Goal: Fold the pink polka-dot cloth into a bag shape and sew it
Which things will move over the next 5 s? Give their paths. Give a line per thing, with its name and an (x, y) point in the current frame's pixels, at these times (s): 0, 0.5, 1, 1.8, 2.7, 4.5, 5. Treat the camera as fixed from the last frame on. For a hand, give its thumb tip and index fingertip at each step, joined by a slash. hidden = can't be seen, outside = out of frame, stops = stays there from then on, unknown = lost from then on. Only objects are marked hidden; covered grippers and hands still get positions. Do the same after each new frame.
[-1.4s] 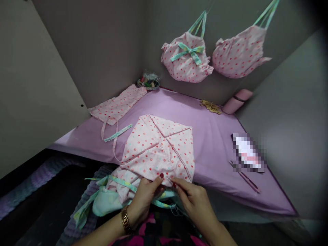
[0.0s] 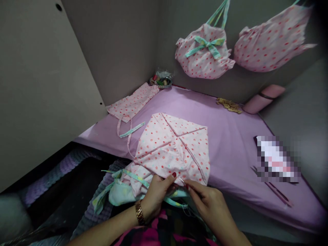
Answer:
sewing needle with thread: (182, 180) (181, 180) (181, 178) (181, 178) (181, 177) (220, 164) (244, 162)
left hand: (177, 173)/(176, 175) (177, 173)/(177, 168) (178, 174)/(178, 175) (179, 174)/(177, 182) (180, 174)/(178, 178) (177, 174)/(176, 167) (177, 175)/(175, 169)
right hand: (190, 187)/(181, 183) (190, 186)/(180, 183) (189, 185)/(180, 181) (188, 183)/(181, 180) (185, 180)/(178, 179) (226, 159)/(225, 166) (227, 172)/(223, 168)

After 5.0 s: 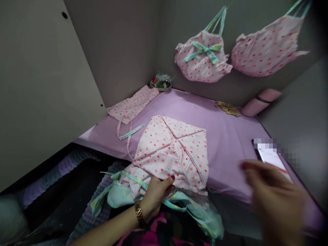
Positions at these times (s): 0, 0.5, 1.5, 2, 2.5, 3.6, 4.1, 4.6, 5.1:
sewing needle with thread: (241, 165) (185, 177) (189, 182) (190, 179) (189, 181) (182, 182) (179, 182) stops
left hand: (176, 177)/(174, 171) (177, 177)/(175, 174) (177, 176)/(174, 174) (176, 174)/(173, 174) (176, 174)/(173, 176) (176, 176)/(173, 175) (174, 175)/(172, 180) (173, 175)/(173, 178) (175, 176)/(176, 173)
right hand: (225, 174)/(221, 170) (191, 180)/(186, 180) (195, 190)/(189, 184) (195, 188)/(190, 184) (197, 187)/(188, 183) (189, 187)/(182, 186) (187, 188)/(179, 185) stops

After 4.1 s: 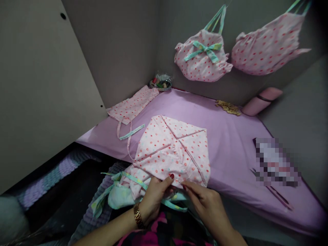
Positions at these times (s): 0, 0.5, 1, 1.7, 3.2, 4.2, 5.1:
sewing needle with thread: (180, 182) (180, 182) (179, 181) (179, 180) (179, 181) (188, 180) (180, 182)
left hand: (174, 175)/(173, 180) (174, 175)/(173, 178) (176, 177)/(177, 174) (176, 176)/(176, 170) (176, 176)/(177, 181) (176, 176)/(175, 180) (175, 176)/(173, 181)
right hand: (188, 188)/(180, 186) (187, 188)/(179, 187) (186, 187)/(179, 186) (185, 185)/(178, 185) (184, 184)/(177, 181) (194, 184)/(187, 181) (186, 186)/(178, 182)

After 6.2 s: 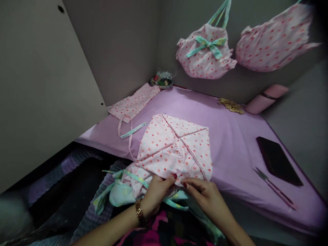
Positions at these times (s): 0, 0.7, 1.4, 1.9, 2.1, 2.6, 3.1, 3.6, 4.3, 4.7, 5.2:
sewing needle with thread: (181, 180) (182, 178) (179, 177) (174, 175) (187, 172) (218, 163) (233, 160) (193, 170) (182, 176) (182, 181) (184, 180)
right hand: (186, 184)/(178, 182) (185, 182)/(179, 183) (184, 180)/(179, 181) (179, 178)/(174, 178) (180, 183)/(172, 182) (219, 158)/(219, 160) (240, 165)/(236, 164) (198, 174)/(193, 172) (184, 187)/(183, 179) (186, 187)/(181, 185) (188, 183)/(182, 183)

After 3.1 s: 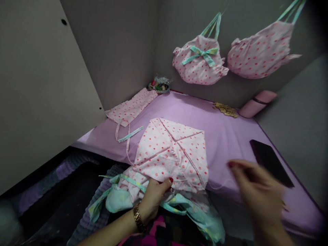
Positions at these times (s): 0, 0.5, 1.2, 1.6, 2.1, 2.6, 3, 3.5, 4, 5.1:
sewing needle with thread: (228, 163) (190, 174) (180, 180) (179, 185) (181, 184) (177, 185) stops
left hand: (174, 179)/(174, 174) (174, 179)/(174, 175) (173, 178)/(173, 168) (169, 175)/(170, 173) (173, 179)/(169, 165) (171, 179)/(169, 166) (171, 178)/(168, 164) (172, 178)/(168, 164) (172, 179)/(168, 164) (172, 178)/(172, 170)
right hand: (233, 168)/(230, 167) (195, 178)/(190, 176) (181, 192)/(180, 183) (183, 191)/(179, 190) (185, 187)/(179, 187) (184, 189)/(177, 187) (183, 190)/(176, 187) (183, 190)/(176, 186) (182, 189)/(175, 186) (180, 185)/(173, 185)

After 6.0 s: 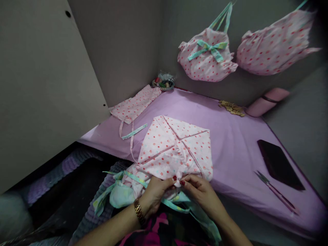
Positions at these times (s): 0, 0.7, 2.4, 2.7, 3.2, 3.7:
sewing needle with thread: (179, 180) (180, 178) (234, 165) (182, 177) (208, 168) (211, 169)
left hand: (179, 177)/(178, 169) (178, 177)/(176, 167) (174, 176)/(171, 162) (174, 176)/(172, 163) stops
right hand: (181, 181)/(179, 186) (183, 180)/(182, 182) (223, 173)/(219, 169) (188, 182)/(182, 180) (213, 172)/(208, 169) (213, 173)/(214, 167)

